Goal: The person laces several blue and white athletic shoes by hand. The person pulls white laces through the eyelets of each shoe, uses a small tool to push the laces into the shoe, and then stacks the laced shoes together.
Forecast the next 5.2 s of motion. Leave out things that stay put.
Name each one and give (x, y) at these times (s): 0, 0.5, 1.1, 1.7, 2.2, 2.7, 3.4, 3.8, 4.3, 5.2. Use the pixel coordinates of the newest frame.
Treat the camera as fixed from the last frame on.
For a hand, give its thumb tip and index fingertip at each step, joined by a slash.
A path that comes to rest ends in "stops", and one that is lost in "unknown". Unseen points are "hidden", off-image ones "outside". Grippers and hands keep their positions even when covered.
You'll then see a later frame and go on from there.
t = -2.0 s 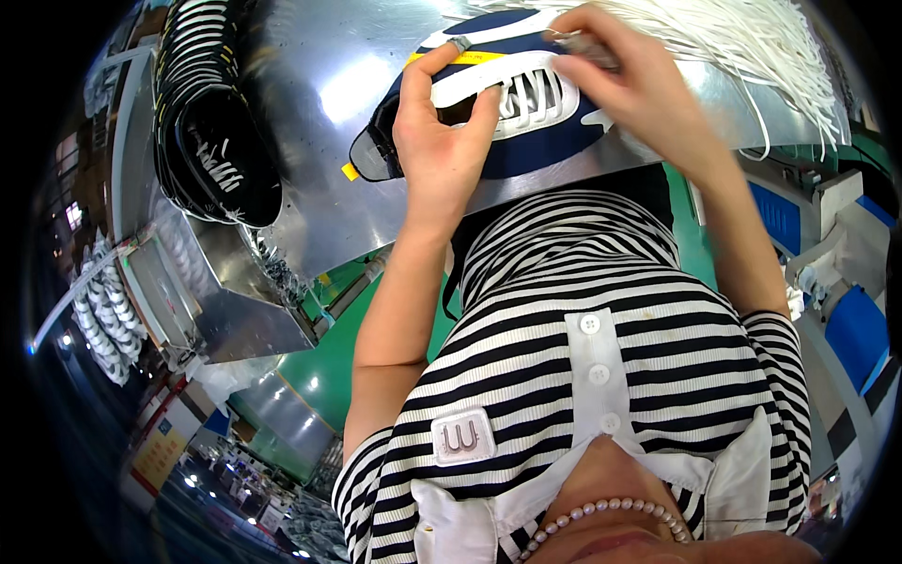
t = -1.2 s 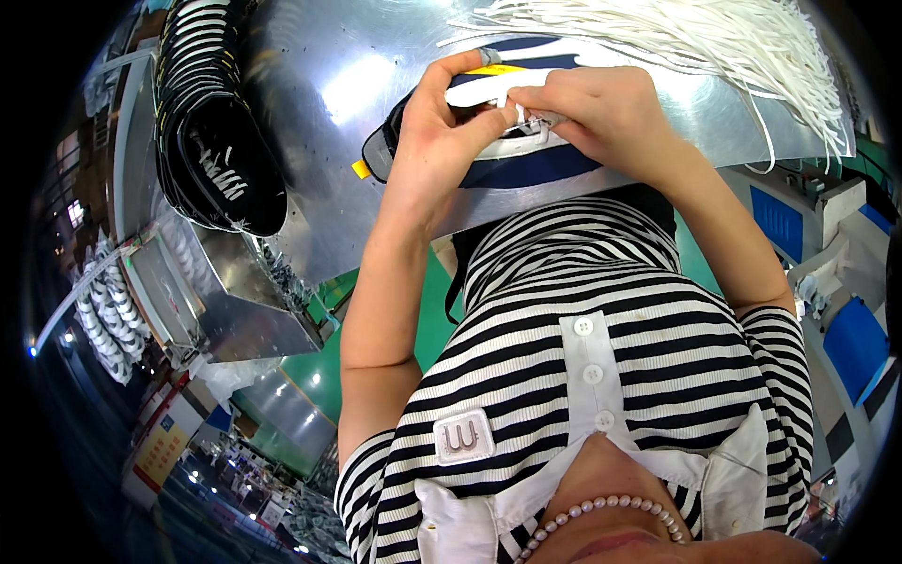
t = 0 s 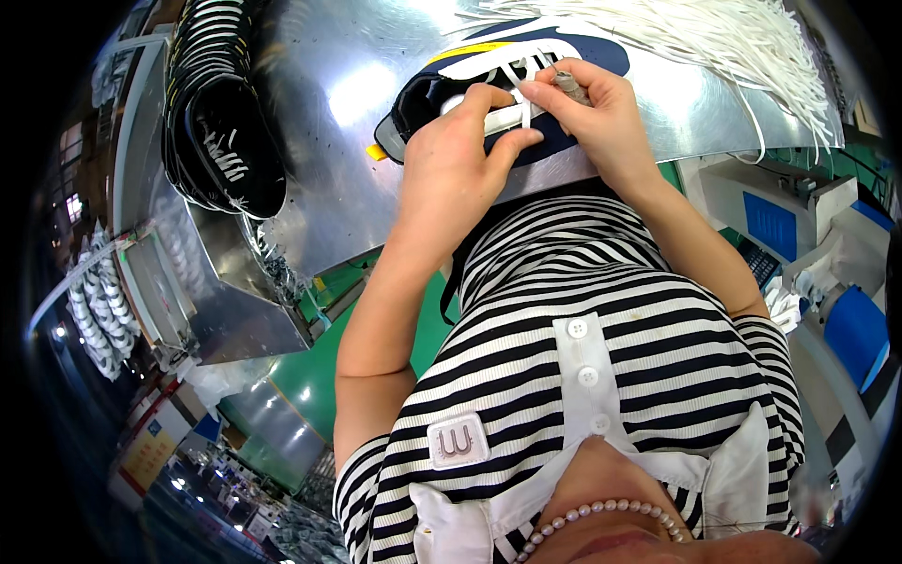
navy and white shoe upper: (507, 96) (507, 88) (507, 97) (498, 117) (471, 141) (248, 192) (265, 179) (280, 223) (254, 225) (187, 189)
stack of laced shoe uppers: (216, 85) (216, 85) (216, 85) (216, 85) (216, 85) (216, 85) (216, 85) (216, 85) (180, 67) (159, 66)
small metal lacing tool: (568, 85) (565, 125) (607, 71) (570, 63) (544, 55) outside hidden hidden hidden hidden
left hand: (527, 130)/(501, 109) (533, 124)/(508, 102) (537, 144)/(526, 118) (457, 210)/(403, 190) (390, 178)/(432, 149) (254, 91)/(240, 112) (284, 107)/(279, 106) (304, 107)/(279, 134) (244, 120)/(231, 151) (180, 69)/(174, 77)
right hand: (531, 92)/(536, 99) (566, 132)/(576, 127) (604, 84)/(602, 87) (569, 68)/(564, 57) (552, 46)/(537, 49) outside outside outside outside unknown

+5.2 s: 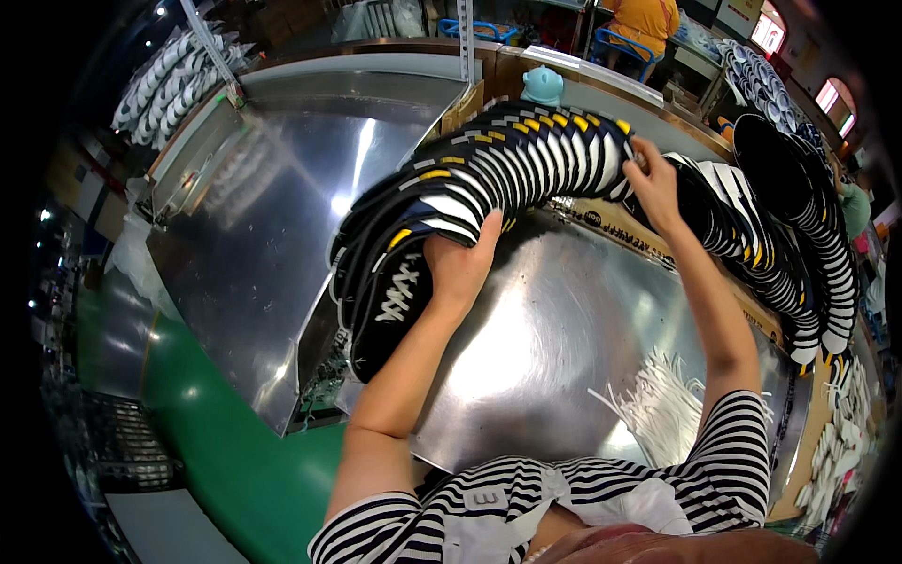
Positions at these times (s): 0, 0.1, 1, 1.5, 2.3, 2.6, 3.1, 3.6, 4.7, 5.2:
navy and white shoe upper: (395, 303) (362, 302) (301, 232) (288, 204) stops
stack of laced shoe uppers: (486, 162) (466, 142) (382, 130) (376, 114) (406, 124) stops
stack of unlaced shoe uppers: (817, 204) (817, 204) (817, 204) (817, 204) (815, 231) (818, 232) (708, 336) (700, 316) (786, 475) (786, 475)
white shoelace: hidden hidden hidden hidden hidden hidden hidden hidden (644, 486) (626, 518)
small metal lacing tool: hidden hidden hidden hidden hidden hidden hidden (707, 502) (668, 492) (688, 515)
left hand: (495, 211)/(477, 192) (476, 199)/(454, 175) (334, 169)/(340, 174) (342, 165)/(321, 164) (817, 191)/(804, 190) (824, 229)/(812, 209) (656, 294)/(646, 289) (641, 277)/(633, 264) (551, 415)/(568, 369) (594, 505)/(588, 509)
right hand: (624, 159)/(630, 136) (631, 132)/(636, 106) (537, 162)/(535, 149) (794, 338)/(797, 332) (837, 322)/(836, 331) (830, 336)/(846, 334) (767, 373)/(790, 351) (701, 493)/(709, 489) (646, 499)/(649, 473) (686, 505)/(679, 495)

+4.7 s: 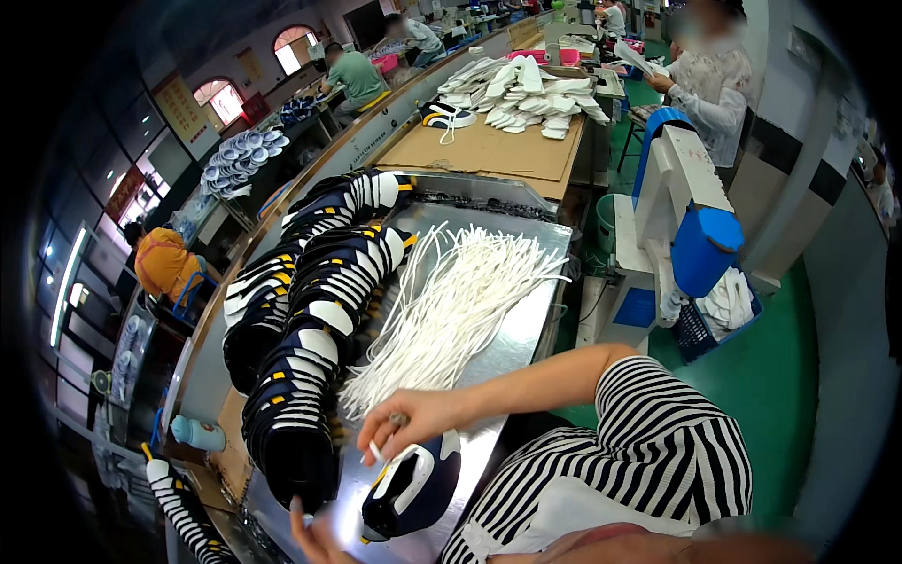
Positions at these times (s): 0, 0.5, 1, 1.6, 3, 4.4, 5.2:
navy and white shoe upper: (411, 486) (411, 486) (411, 486) (411, 476) (399, 483) (391, 475) (384, 475)
white shoelace: (378, 451) (463, 435) (395, 459) (426, 411) (426, 460) (404, 463) (441, 460)
small metal lacing tool: (396, 420) (449, 375) (438, 404) hidden (418, 436) (386, 399) (508, 423)
left hand: (327, 515)/(297, 498) (454, 464)/(465, 464) (354, 478)/(373, 485) (402, 484)/(383, 472) (393, 462)/(389, 455) (391, 478)/(390, 475) (389, 497)/(372, 492)
right hand: (383, 453)/(364, 448) (423, 389)/(416, 397) (427, 428)/(417, 434) (468, 290)/(441, 302) (409, 459)/(404, 438) (383, 424)/(381, 408) (505, 448)/(502, 445)

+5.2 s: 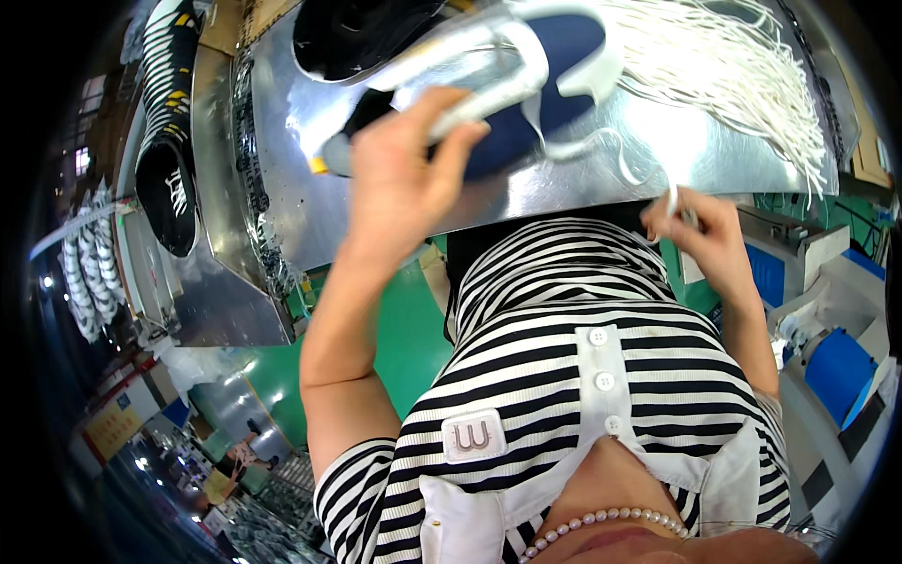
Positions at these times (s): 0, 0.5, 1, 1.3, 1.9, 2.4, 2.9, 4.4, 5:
navy and white shoe upper: (472, 92) (492, 131) (491, 129) (495, 127) (496, 124) (464, 125) (475, 127) (486, 134) (486, 127)
white shoelace: (571, 147) (543, 129) (545, 138) (545, 138) (552, 144) (520, 148) (529, 139) (527, 119) (532, 127)
small metal lacing tool: (685, 216) (569, 86) (564, 133) (561, 134) (586, 152) (594, 72) (602, 86) (569, 85) (552, 109)
left hand: (469, 125)/(451, 97) (527, 128)/(511, 113) (528, 117)/(506, 125) (530, 115)/(512, 123) (517, 155)/(524, 133) (498, 131)/(497, 147) (500, 123)/(500, 122) (486, 91)/(498, 129) (507, 113)/(501, 110)
right hand: (649, 229)/(646, 219) (532, 98)/(530, 84) (568, 139)/(572, 137) (566, 138)/(574, 138) (577, 141)/(583, 125) (550, 103)/(562, 51) (560, 94)/(573, 74) (534, 96)/(532, 80) (540, 120)/(544, 101)

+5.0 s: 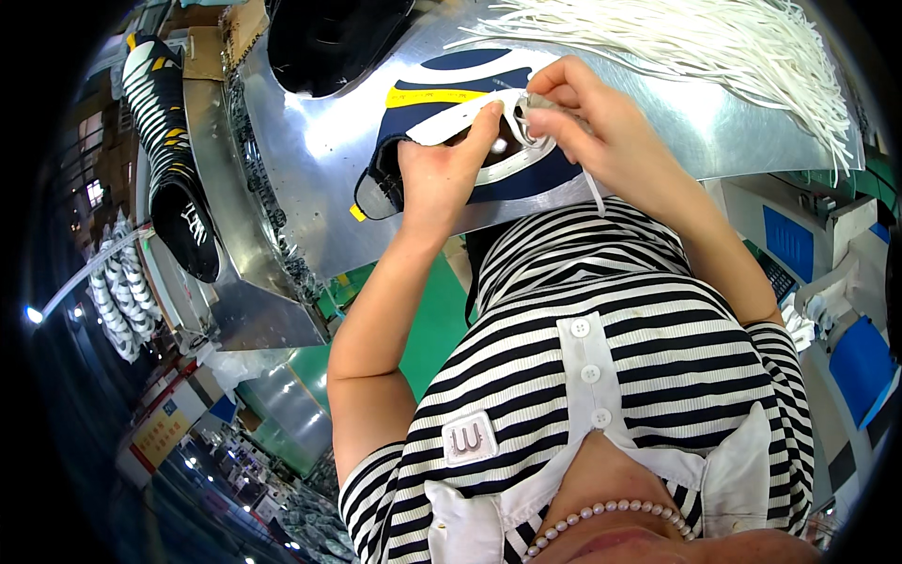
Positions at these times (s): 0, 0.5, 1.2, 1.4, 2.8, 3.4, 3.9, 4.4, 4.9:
white shoelace: (526, 127) (526, 127) (532, 118) (505, 116) (507, 116) (516, 125) (517, 127) (515, 127) (496, 131)
small metal lacing tool: (544, 104) (532, 111) (535, 46) (532, 44) (544, 130) (544, 143) (550, 148) (543, 156) (527, 158)
left hand: (498, 113)/(493, 108) (501, 125)/(501, 126) (498, 107)/(488, 87) (435, 171)/(460, 167) (504, 148)/(475, 135) (500, 151)/(496, 139) (495, 150)/(498, 141) (501, 158)/(486, 124) (513, 172)/(506, 162)
right hand: (532, 120)/(535, 96) (545, 120)/(548, 115) (537, 57)/(534, 40) (531, 59)/(529, 39) (548, 134)/(542, 115) (553, 145)/(544, 131) (561, 148)/(549, 134) (547, 154)/(546, 149) (531, 158)/(539, 150)

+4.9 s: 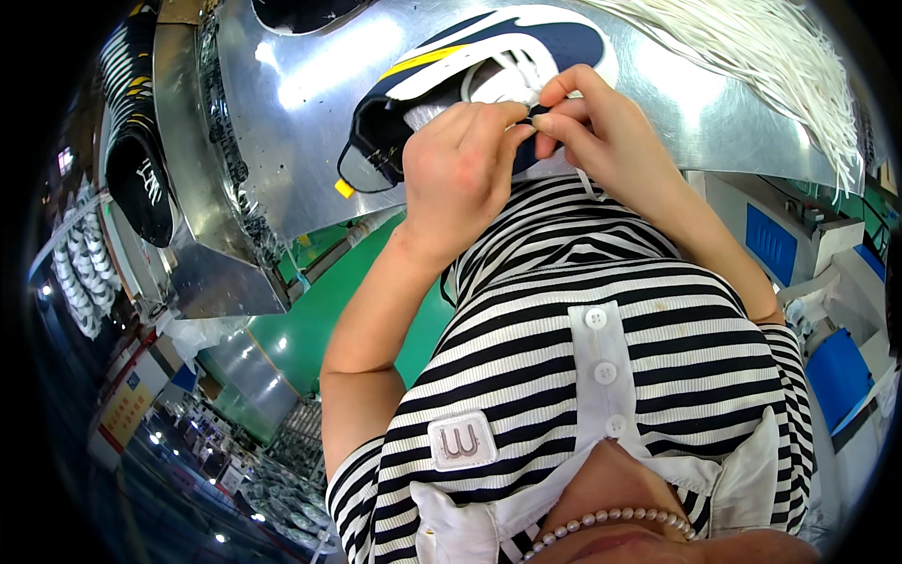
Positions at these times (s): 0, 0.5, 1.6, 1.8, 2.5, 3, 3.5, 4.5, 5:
navy and white shoe upper: (476, 92) (479, 90) (467, 116) (461, 119) (461, 94) (490, 67) (503, 46) (496, 54) (503, 63)
white shoelace: (510, 82) (522, 91) (514, 105) (514, 113) (518, 79) (521, 55) (552, 46) (544, 44) (542, 58)
small metal lacing tool: (538, 117) (558, 122) (529, 48) (531, 54) (475, 67) (615, 39) (600, 164) (590, 94) (561, 98)
left hand: (522, 130)/(519, 116) (515, 131)/(503, 117) (508, 109)/(436, 63) (485, 93)/(443, 67) (486, 103)/(464, 52) (460, 70)/(432, 31) (516, 76)/(508, 49) (545, 82)/(511, 68) (552, 111)/(532, 99)
right hand: (545, 117)/(553, 110) (557, 123)/(565, 107) (504, 77)/(493, 64) (493, 70)/(484, 58) (488, 94)/(493, 59) (583, 38)/(590, 34) (572, 187)/(558, 182) (593, 100)/(603, 95) (564, 94)/(575, 97)

